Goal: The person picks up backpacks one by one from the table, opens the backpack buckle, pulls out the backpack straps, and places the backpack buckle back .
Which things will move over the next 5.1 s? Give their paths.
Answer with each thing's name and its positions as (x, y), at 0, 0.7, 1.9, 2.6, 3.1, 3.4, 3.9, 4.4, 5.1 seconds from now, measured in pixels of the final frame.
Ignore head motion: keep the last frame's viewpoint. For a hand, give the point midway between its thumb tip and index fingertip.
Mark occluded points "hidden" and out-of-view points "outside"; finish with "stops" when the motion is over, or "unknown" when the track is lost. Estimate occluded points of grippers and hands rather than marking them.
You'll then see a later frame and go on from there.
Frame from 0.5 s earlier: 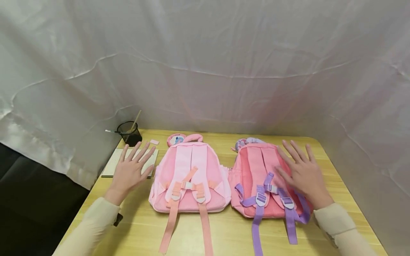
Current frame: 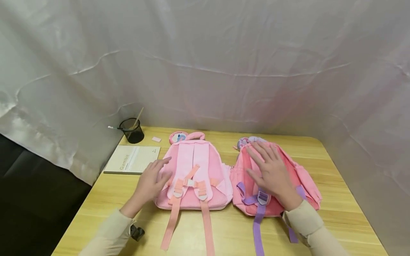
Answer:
left hand: (172, 165) (187, 182) stops
right hand: (247, 158) (194, 181) (192, 183) (192, 183) (193, 183) stops

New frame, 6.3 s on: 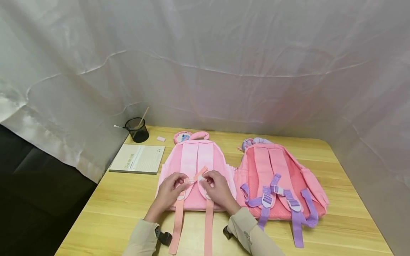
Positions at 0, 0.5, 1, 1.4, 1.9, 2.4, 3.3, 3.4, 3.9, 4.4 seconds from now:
right hand: (203, 180) (203, 180) (207, 175) (207, 176) (205, 177) (203, 177) (191, 181) stops

